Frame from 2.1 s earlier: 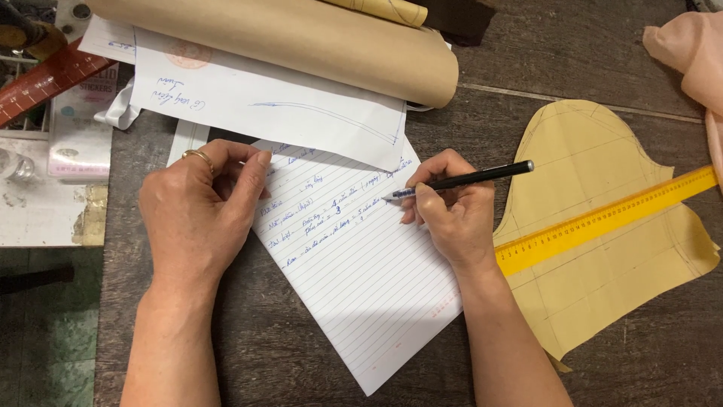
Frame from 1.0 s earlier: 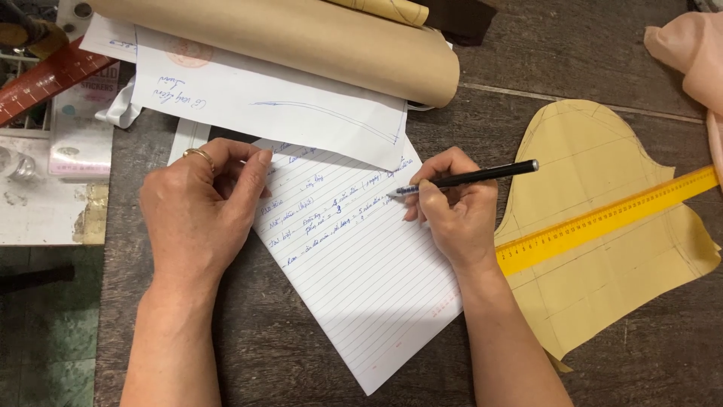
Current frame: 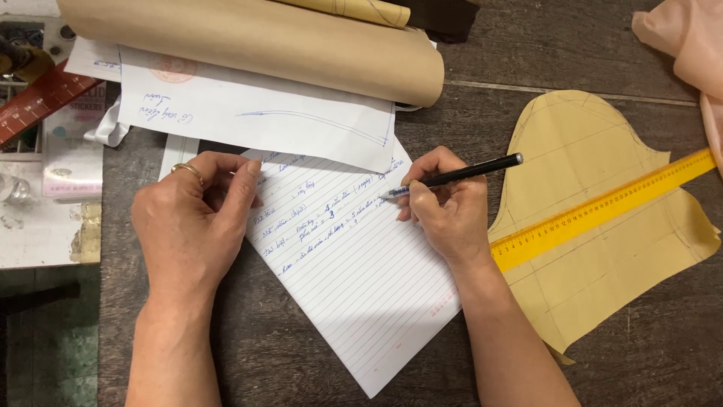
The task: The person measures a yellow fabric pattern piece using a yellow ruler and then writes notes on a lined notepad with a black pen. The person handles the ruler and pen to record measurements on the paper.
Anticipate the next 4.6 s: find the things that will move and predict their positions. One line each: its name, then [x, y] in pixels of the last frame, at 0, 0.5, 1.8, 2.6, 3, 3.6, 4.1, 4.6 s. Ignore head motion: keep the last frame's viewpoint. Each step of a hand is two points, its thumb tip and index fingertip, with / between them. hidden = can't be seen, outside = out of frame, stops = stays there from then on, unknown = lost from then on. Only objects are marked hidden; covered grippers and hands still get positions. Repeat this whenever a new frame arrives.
black pen: [453, 176] [451, 174] [454, 173] [456, 172] [452, 175] [468, 165] [469, 174] [466, 175]
right hand: [414, 182]/[409, 186] [413, 179]/[407, 183] [415, 178]/[412, 181] [418, 177]/[413, 183] [413, 178]/[408, 181] [423, 163]/[423, 164] [429, 177]/[425, 177] [428, 177]/[424, 180]

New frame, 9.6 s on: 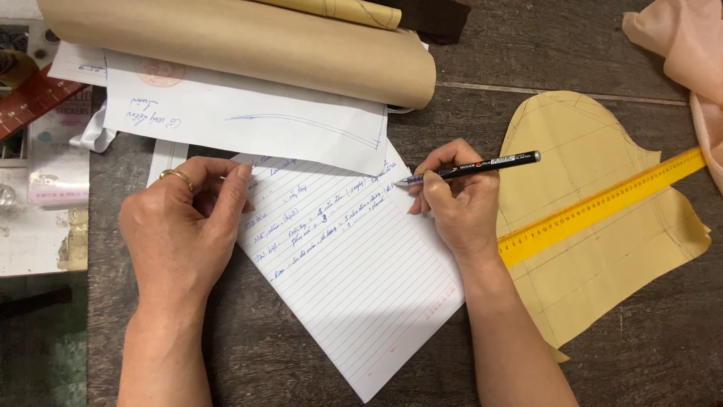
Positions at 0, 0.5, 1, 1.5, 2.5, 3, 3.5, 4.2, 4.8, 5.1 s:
black pen: [469, 170] [468, 169] [472, 167] [472, 166] [476, 165] [476, 165] [478, 164] [479, 164] [436, 249] [446, 249]
right hand: [430, 172]/[425, 176] [432, 173]/[428, 174] [433, 171]/[429, 174] [435, 173]/[430, 174] [438, 168]/[434, 169] [439, 170]/[435, 171] [441, 168]/[437, 171] [439, 166]/[436, 170] [386, 235]/[386, 228] [407, 240]/[402, 237]

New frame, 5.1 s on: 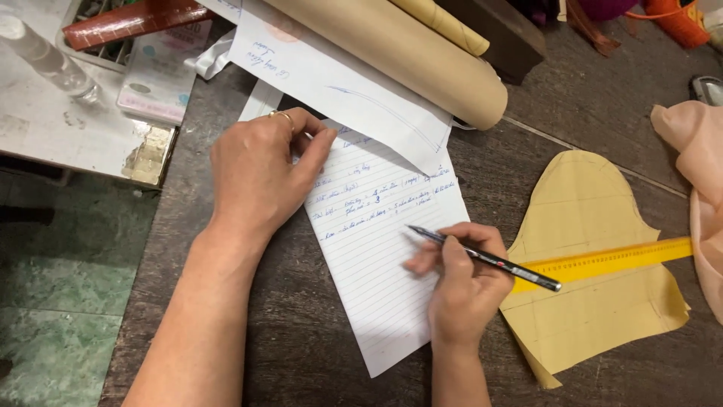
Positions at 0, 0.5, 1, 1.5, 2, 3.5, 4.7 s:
black pen: [483, 256] [409, 265] [414, 265] [413, 262] [413, 260] [423, 254] [429, 252]
right hand: [448, 240]/[445, 236] [367, 254]/[364, 250] [372, 253]/[370, 251] [372, 253]/[369, 251] [371, 252]/[368, 253] [382, 247]/[380, 247] [389, 248]/[385, 246]

